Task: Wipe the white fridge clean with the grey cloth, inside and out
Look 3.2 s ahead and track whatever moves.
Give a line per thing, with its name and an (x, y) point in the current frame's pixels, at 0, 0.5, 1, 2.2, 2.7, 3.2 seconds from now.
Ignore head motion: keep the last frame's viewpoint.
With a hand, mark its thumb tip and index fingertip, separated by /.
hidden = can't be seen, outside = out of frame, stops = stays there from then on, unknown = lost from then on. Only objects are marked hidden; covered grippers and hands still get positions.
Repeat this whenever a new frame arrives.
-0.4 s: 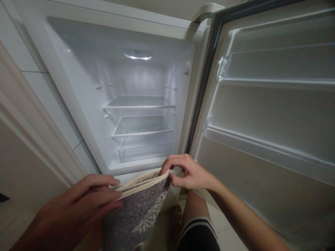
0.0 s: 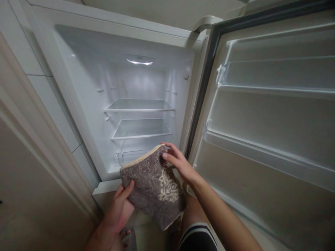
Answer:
grey patterned cloth: (154, 185) (147, 196) (146, 208) (153, 98) (141, 74) (126, 86)
left hand: (137, 179)/(140, 171) (134, 186)/(130, 180) (138, 207)/(139, 193) (125, 178)/(133, 173) unknown
right hand: (159, 159)/(157, 152) (151, 183)/(160, 160) (150, 202)/(146, 191) (150, 96)/(154, 94) (133, 76)/(135, 68) (122, 94)/(119, 91)

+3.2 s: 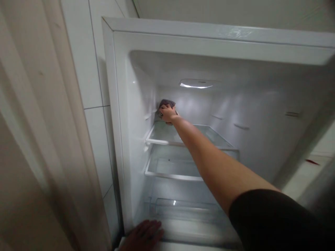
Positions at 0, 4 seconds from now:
grey patterned cloth: (167, 109) (166, 119)
right hand: (163, 118)/(159, 114) (156, 124)/(156, 121)

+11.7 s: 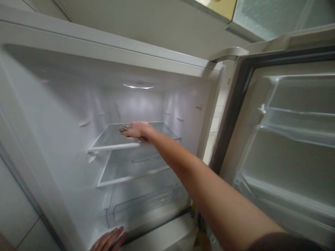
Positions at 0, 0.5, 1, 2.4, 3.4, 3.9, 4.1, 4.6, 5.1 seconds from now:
grey patterned cloth: (132, 131) (124, 130) (116, 129) hidden (118, 139) (146, 130) (134, 131) (148, 133) (155, 125)

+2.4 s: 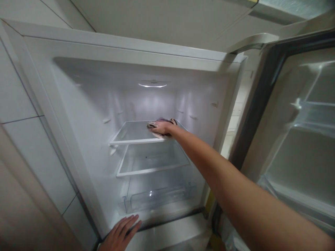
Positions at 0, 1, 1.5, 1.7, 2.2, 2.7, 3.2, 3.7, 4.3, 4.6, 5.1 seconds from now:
grey patterned cloth: hidden (134, 135) (159, 128) (148, 129) (161, 131) (168, 123) (131, 129) (139, 138) (139, 144) (149, 156) (168, 136)
left hand: (126, 237)/(140, 223) (129, 239)/(140, 224) outside/(140, 224) (131, 250)/(139, 224) outside/(140, 224) (123, 237)/(140, 224) outside/(140, 223) outside/(140, 224) outside/(140, 224) outside/(140, 223) (123, 236)/(140, 225)

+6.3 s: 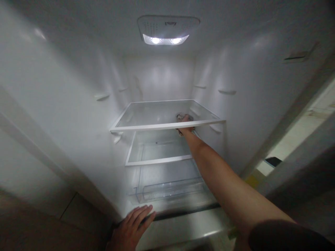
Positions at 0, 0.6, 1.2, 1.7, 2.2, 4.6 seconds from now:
grey patterned cloth: (185, 122) (163, 135) (138, 151) (181, 137) (165, 125) (135, 144)
left hand: outside/(155, 215) (144, 231)/(154, 215) (150, 249)/(154, 215) (150, 246)/(154, 215) (151, 242)/(155, 213) (149, 250)/(155, 213)

